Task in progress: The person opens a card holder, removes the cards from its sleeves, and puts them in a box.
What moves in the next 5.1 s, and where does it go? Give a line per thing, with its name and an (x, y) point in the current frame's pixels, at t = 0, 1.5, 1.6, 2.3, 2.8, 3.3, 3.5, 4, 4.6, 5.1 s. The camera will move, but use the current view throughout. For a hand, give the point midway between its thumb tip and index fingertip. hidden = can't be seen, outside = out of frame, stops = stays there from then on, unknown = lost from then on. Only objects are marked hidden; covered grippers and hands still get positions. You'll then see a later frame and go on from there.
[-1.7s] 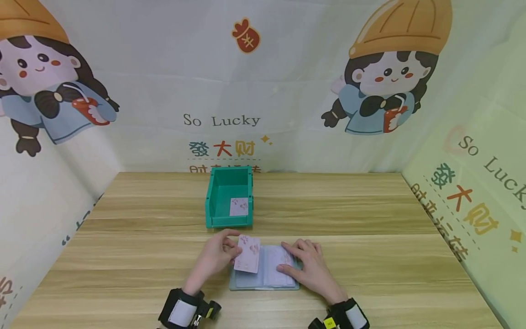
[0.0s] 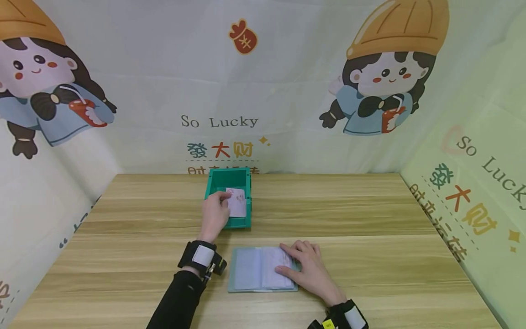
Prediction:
left hand: (225, 195) (232, 211) (232, 212) (247, 227) (256, 251) (263, 252) (265, 251) (253, 251) (244, 245) (253, 255)

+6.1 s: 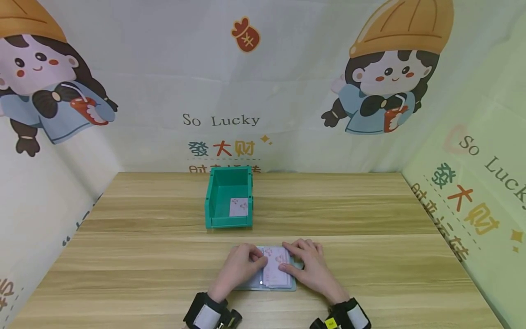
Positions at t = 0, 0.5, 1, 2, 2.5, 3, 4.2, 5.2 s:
pale pink floral card: (275, 265) (274, 265) (274, 265) (260, 264) (253, 261) (248, 253) (235, 196) (240, 203)
left hand: (260, 253) (260, 252) (259, 251) (246, 247) (240, 245) (235, 237) (222, 190) (232, 199)

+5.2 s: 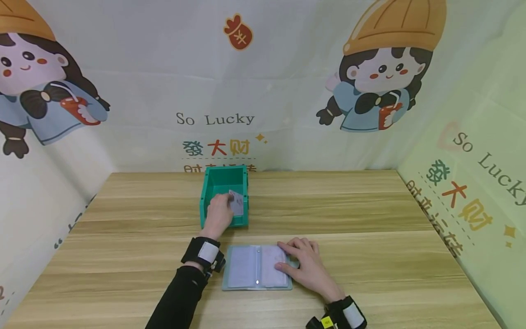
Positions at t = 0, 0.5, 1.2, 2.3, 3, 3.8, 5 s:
left hand: (227, 199) (228, 205) (231, 201) (253, 247) (253, 247) (252, 249) (239, 243)

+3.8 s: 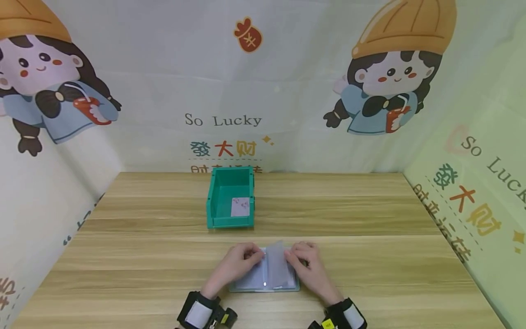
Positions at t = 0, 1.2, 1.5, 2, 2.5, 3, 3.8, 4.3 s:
left hand: (258, 250) (244, 243) (250, 249) (262, 253) stops

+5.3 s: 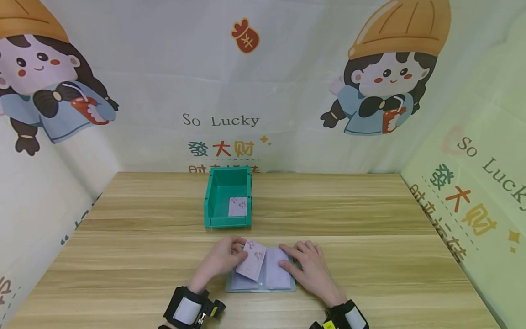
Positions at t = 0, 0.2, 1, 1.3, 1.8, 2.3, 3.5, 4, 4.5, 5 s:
pale pink floral card: (251, 260) (244, 246) (233, 200) (231, 195) (237, 200) (239, 204) stops
left hand: (242, 243) (235, 231) (223, 190) (221, 185) (227, 188) (232, 195) (232, 200) (233, 202) (254, 248) (260, 259)

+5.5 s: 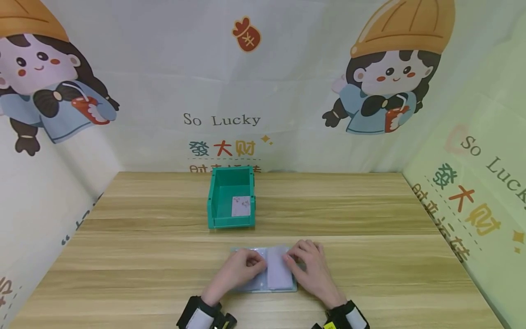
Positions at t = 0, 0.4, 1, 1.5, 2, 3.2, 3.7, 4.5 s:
left hand: (261, 258) (263, 255) (255, 254) (239, 250) (242, 251) (260, 257) stops

